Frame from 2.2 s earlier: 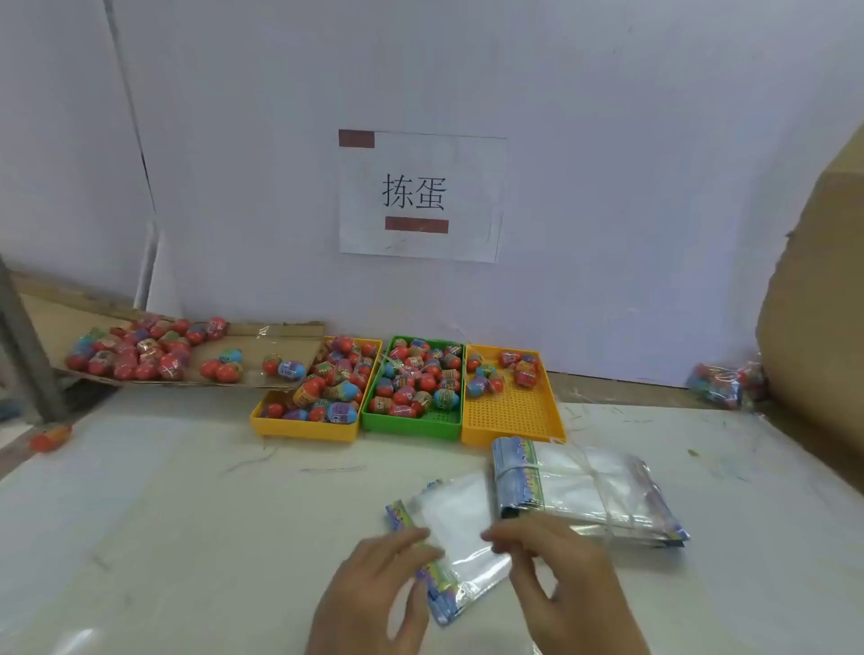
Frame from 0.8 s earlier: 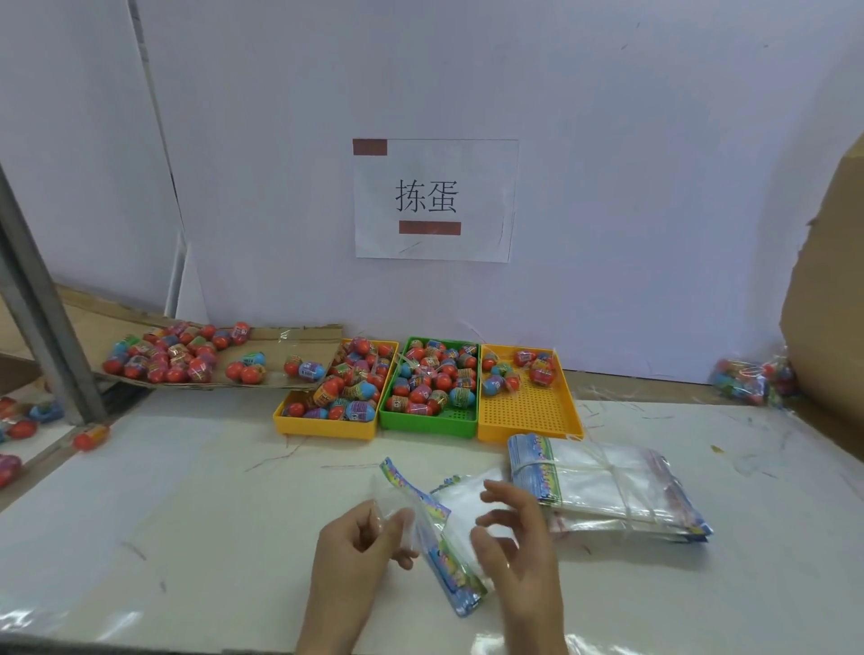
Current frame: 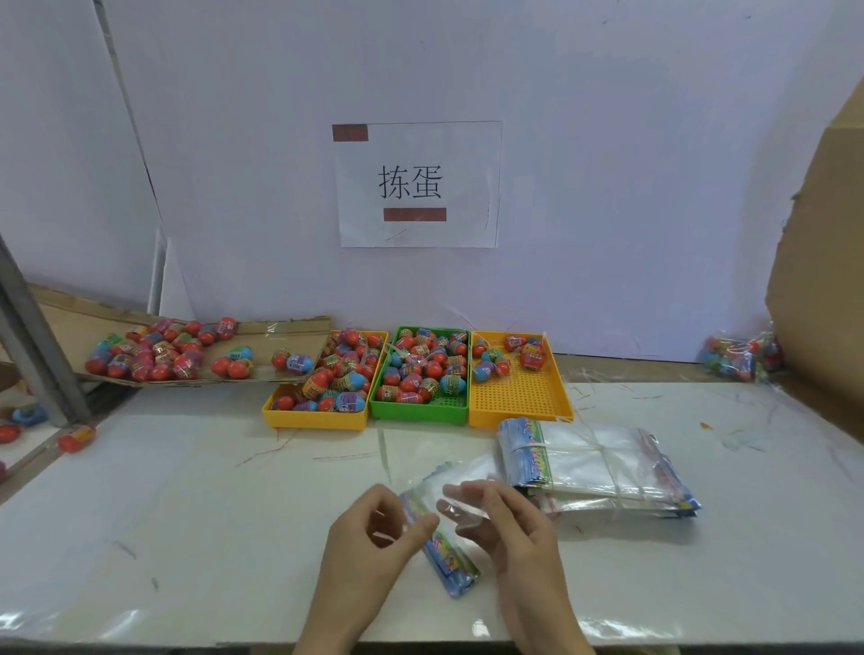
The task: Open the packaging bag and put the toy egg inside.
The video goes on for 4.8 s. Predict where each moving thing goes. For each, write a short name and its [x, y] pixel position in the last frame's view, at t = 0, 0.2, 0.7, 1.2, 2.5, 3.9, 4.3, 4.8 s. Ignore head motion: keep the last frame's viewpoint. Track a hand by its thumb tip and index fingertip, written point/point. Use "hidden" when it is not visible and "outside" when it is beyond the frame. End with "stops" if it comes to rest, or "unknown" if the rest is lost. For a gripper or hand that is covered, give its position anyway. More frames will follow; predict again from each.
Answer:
clear packaging bag with colorful header: [425, 493] [411, 481] [394, 487] [414, 508] [323, 468] [337, 468] [344, 474] [329, 487]
red toy egg with green wrapper: [428, 389] [428, 389] [428, 389] [428, 389] [426, 384] [387, 453] [403, 470] [378, 479]
blue toy egg with yellow wrapper: [452, 385] [452, 385] [452, 385] [452, 385] [443, 380] [427, 459] [439, 477] [424, 477]
left hand: [438, 522]/[407, 529] [427, 520]/[390, 465] [395, 509]/[396, 503] [418, 504]/[400, 538] [301, 477]/[312, 488] [333, 471]/[336, 479] [325, 461]/[358, 456] [367, 476]/[371, 467]
right hand: [480, 492]/[456, 495] [482, 495]/[453, 488] [468, 507]/[460, 500] [469, 499]/[468, 499] [428, 390]/[420, 374] [393, 455]/[399, 447] [395, 456]/[407, 464] [391, 481]/[379, 466]

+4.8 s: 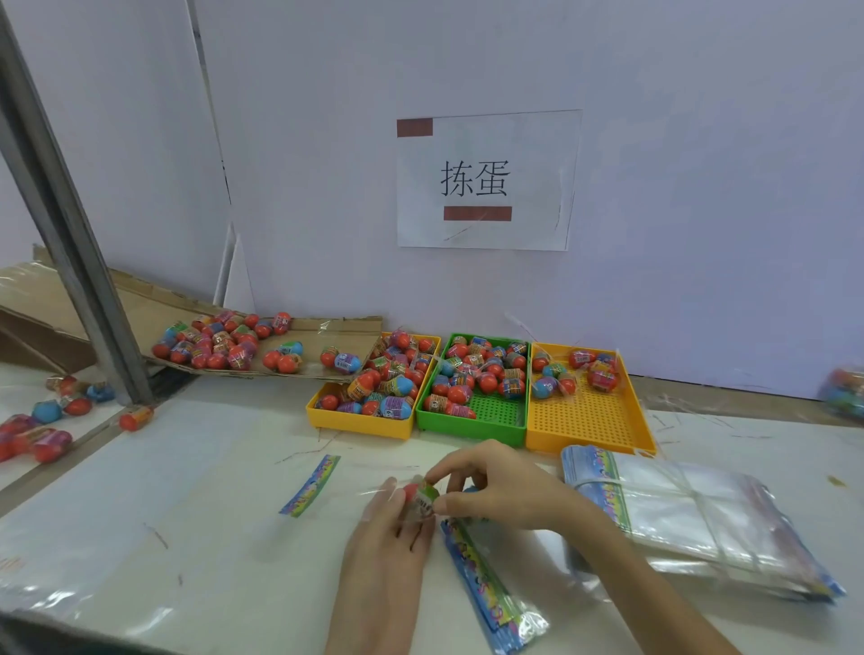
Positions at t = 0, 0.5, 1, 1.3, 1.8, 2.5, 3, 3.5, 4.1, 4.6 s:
clear packaging bag with colorful header: [365, 500] [360, 502] [348, 504] [342, 499] [348, 500] [351, 495] [348, 498] [342, 497] [346, 504] [348, 494]
red toy egg with green wrapper: [419, 498] [385, 508] [377, 507] [380, 507] [382, 513] [382, 512] [373, 512] [375, 513] [374, 515] [370, 504]
blue toy egg with yellow wrapper: [471, 502] [447, 496] [418, 461] [415, 473] [376, 486] [353, 489] [347, 488] [345, 488] stops
red toy egg with orange wrapper: [436, 404] [436, 404] [436, 404] [436, 404] [436, 404] [434, 402] [432, 375] [414, 474] [385, 489] [376, 471]
red toy egg with pink wrapper: [460, 412] [460, 412] [460, 412] [460, 412] [460, 412] [460, 409] [459, 406] hidden hidden [437, 504]
left hand: [407, 493]/[412, 482] [383, 483]/[405, 470] [368, 488]/[387, 468] [374, 486]/[393, 469] [387, 489]/[407, 469] [377, 489]/[392, 468] [376, 495]/[392, 467] [379, 489]/[388, 494] [380, 494]/[407, 470] [381, 493]/[399, 478]
right hand: [432, 502]/[421, 483] [430, 505]/[393, 474] [422, 461]/[419, 440] [411, 488]/[407, 467] [413, 483]/[389, 481] [437, 394]/[444, 394] [433, 375]/[441, 372] [406, 492]/[411, 458] [405, 510]/[386, 497] [405, 466]/[396, 467]

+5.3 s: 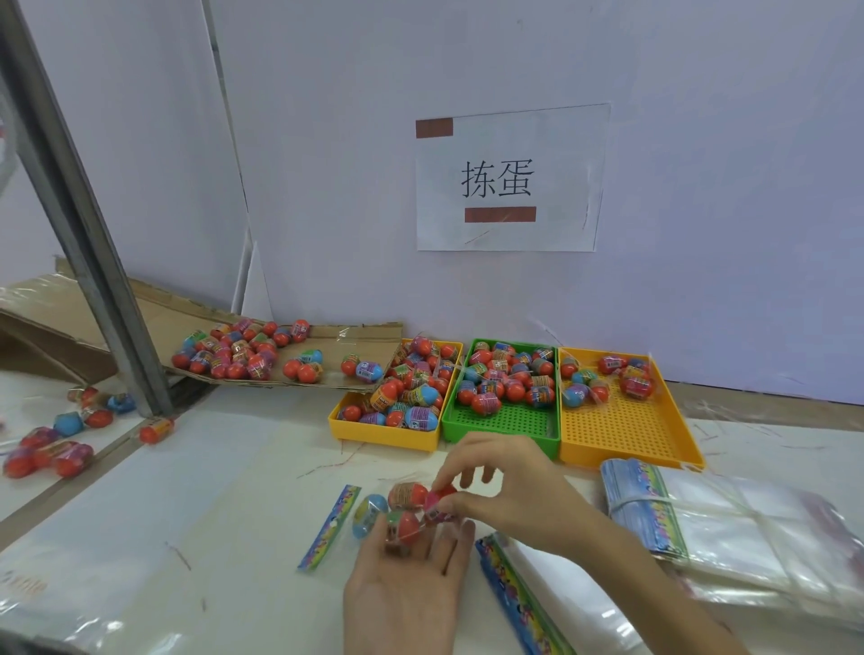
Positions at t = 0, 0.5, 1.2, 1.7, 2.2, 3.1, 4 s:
clear packaging bag with colorful header: [378, 523] [382, 524] [384, 527] [376, 493] [411, 483] [448, 492] [444, 487]
red toy egg with green wrapper: [400, 527] [393, 528] [384, 524] [409, 498] [434, 470] [474, 478] [467, 474]
blue toy egg with yellow wrapper: [369, 516] [365, 523] [364, 525] [355, 511] [400, 497] [451, 515] [432, 517]
red toy egg with orange wrapper: [408, 496] [395, 497] [390, 495] [375, 475] [407, 453] [433, 477] [425, 474]
red toy egg with pink wrapper: [436, 506] [425, 504] [414, 504] [414, 472] [435, 426] [431, 436] [423, 428]
left hand: [394, 501]/[434, 488] [411, 515]/[437, 494] [409, 509]/[435, 496] [352, 502]/[399, 485] [226, 533]/[345, 470] [468, 530]/[427, 488] [466, 527]/[450, 503]
right hand: [434, 501]/[433, 490] [426, 506]/[427, 496] [435, 502]/[410, 492] [459, 452]/[434, 451] [474, 424]/[479, 417] [455, 471]/[447, 417] [444, 491]/[439, 413]

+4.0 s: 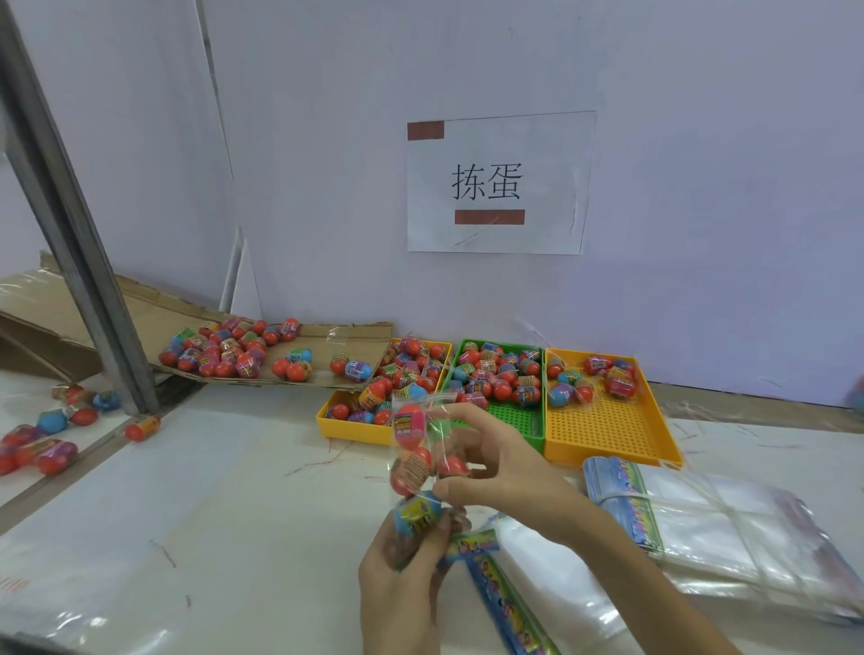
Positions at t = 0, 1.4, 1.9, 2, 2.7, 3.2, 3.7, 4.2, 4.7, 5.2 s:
clear packaging bag with colorful header: [429, 483] [439, 506] [457, 530] [461, 536] [476, 541] [477, 545] [470, 547] [459, 542] [457, 534] [454, 542]
red toy egg with green wrapper: [452, 471] [466, 513] [487, 540] [494, 545] [501, 549] [500, 553] [496, 540] [485, 539] [484, 546] [483, 559]
blue toy egg with yellow wrapper: [417, 513] [438, 543] [460, 562] [466, 568] [466, 573] [467, 578] [473, 576] [460, 574] [447, 573] [444, 583]
red toy egg with orange wrapper: [410, 471] [423, 500] [436, 510] [442, 518] [461, 525] [453, 539] [441, 542] [430, 542] [439, 539] [432, 548]
red toy egg with pink wrapper: [409, 425] [407, 460] [424, 469] [430, 472] [469, 460] [482, 507] [470, 501] [463, 510] [467, 506] [463, 517]
left hand: [450, 523]/[435, 500] [402, 496]/[417, 492] [458, 514]/[446, 498] [458, 517]/[453, 499] [438, 504]/[453, 493] [471, 521]/[455, 488] [470, 525]/[452, 498] [446, 515]/[432, 487] [409, 501]/[418, 493] [405, 511]/[403, 516]
right hand: [428, 487]/[425, 412] [428, 468]/[419, 432] [419, 475]/[412, 431] [421, 477]/[414, 430] [428, 468]/[425, 429] [458, 474]/[430, 428] [432, 454]/[424, 419] [436, 494]/[419, 436] [470, 478]/[484, 479] [470, 481]/[476, 473]

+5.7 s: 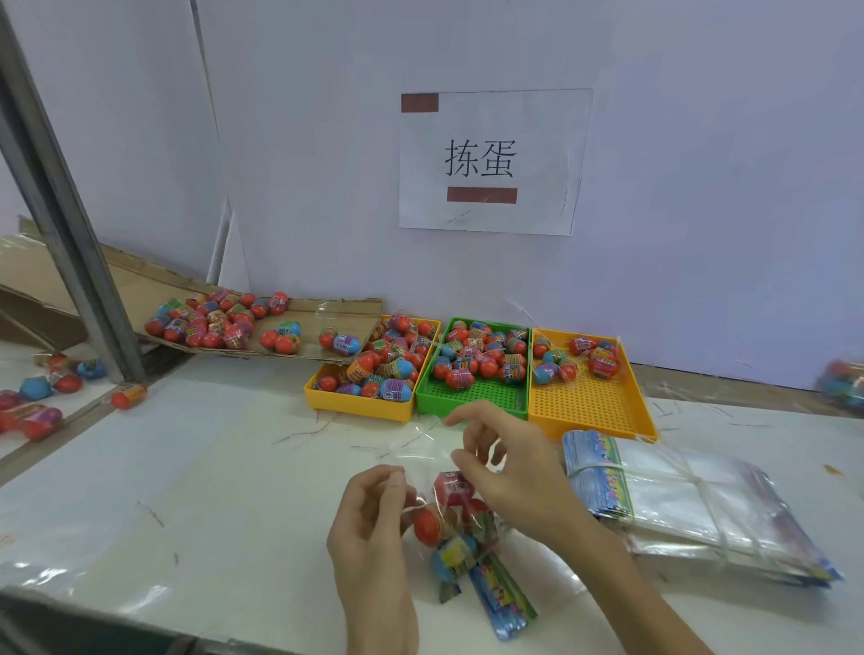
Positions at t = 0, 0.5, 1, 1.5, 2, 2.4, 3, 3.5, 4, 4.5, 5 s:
clear packaging bag with colorful header: [448, 513] [469, 542] [488, 567] [496, 572] [477, 545] [438, 538] [440, 539] [442, 540] [435, 516] [451, 507] [444, 514]
red toy egg with green wrapper: [479, 520] [501, 548] [526, 579] [528, 590] [509, 557] [470, 550] [471, 553] [474, 555] [470, 523] [473, 503] [467, 508]
blue toy egg with yellow wrapper: [454, 556] [476, 574] [491, 600] [493, 606] [477, 583] [435, 581] [435, 582] [438, 582] [439, 556] [443, 530] [436, 535]
red toy egg with orange wrapper: [431, 524] [457, 537] [470, 557] [474, 562] [463, 546] [421, 541] [423, 543] [427, 541] [421, 524] [426, 498] [423, 499]
red toy egg with pink wrapper: [455, 489] [469, 505] [484, 522] [501, 541] [490, 512] [449, 508] [452, 510] [457, 510] [445, 488] [450, 469] [447, 470]
thin clear adhesive backing strip: hidden hidden hidden [447, 474] [487, 418] [556, 375] hidden hidden hidden hidden hidden
left hand: [392, 477]/[400, 471] [412, 474]/[426, 458] [430, 488]/[447, 478] [437, 488]/[452, 486] [405, 483]/[421, 483] [358, 487]/[371, 477] [364, 482]/[376, 475] [371, 480]/[384, 473] [353, 470]/[368, 467] [402, 478]/[412, 473] [395, 483]/[401, 476]
right hand: [455, 455]/[445, 428] [428, 460]/[425, 460] [430, 470]/[425, 471] [443, 453]/[444, 460] [510, 387]/[505, 398] [574, 368]/[571, 378] [765, 412]/[754, 418] [590, 401]/[556, 353] [461, 450]/[461, 465] [469, 435]/[466, 443] [461, 448]/[461, 445]

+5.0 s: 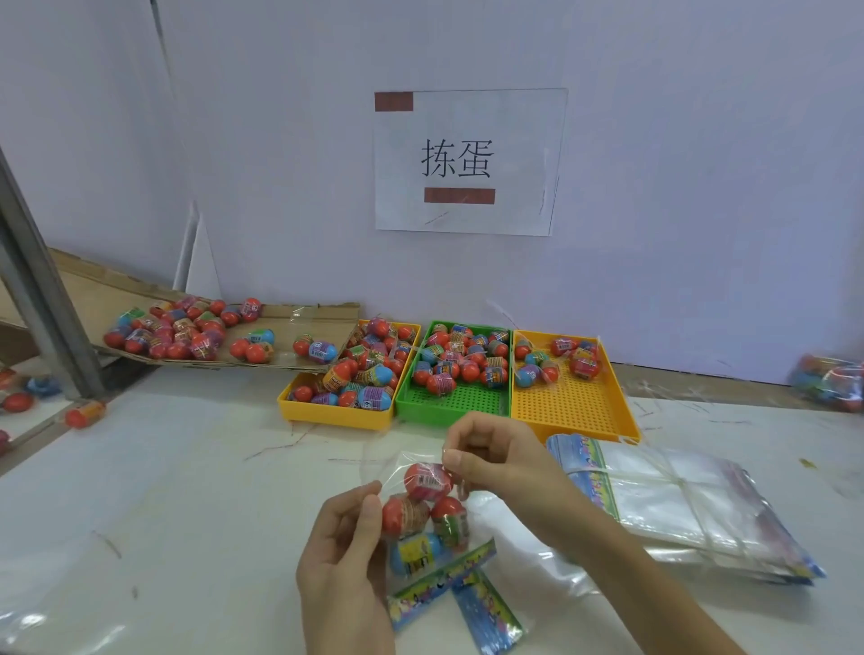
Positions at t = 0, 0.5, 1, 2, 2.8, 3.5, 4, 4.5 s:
clear packaging bag with colorful header: [425, 529] [433, 526] [429, 532] [429, 541] [421, 553] [409, 503] [442, 503] [455, 485]
red toy egg with green wrapper: [450, 521] [455, 514] [454, 520] [452, 538] [447, 533] [434, 480] [458, 471] [470, 463]
blue toy egg with yellow wrapper: [417, 552] [422, 547] [420, 553] [415, 567] [404, 563] [411, 524] [461, 517] [479, 503]
red toy egg with orange wrapper: [404, 515] [411, 511] [408, 517] [403, 523] [393, 523] [385, 496] [424, 514] [441, 491]
red toy egg with pink wrapper: [428, 482] [434, 478] [433, 482] [430, 493] [420, 489] [397, 459] [419, 468] [434, 457]
left hand: [373, 499]/[379, 491] [381, 498]/[383, 473] [376, 498]/[387, 493] [380, 515]/[376, 521] [382, 512]/[374, 518] [359, 515]/[365, 513] [425, 497]/[413, 457] [483, 567]/[429, 453]
right hand: [442, 459]/[442, 456] [445, 455]/[438, 457] [444, 453]/[427, 452] [452, 486]/[450, 494] [438, 485]/[433, 484] [440, 464]/[436, 468] [451, 442]/[452, 452] [463, 435]/[464, 444]

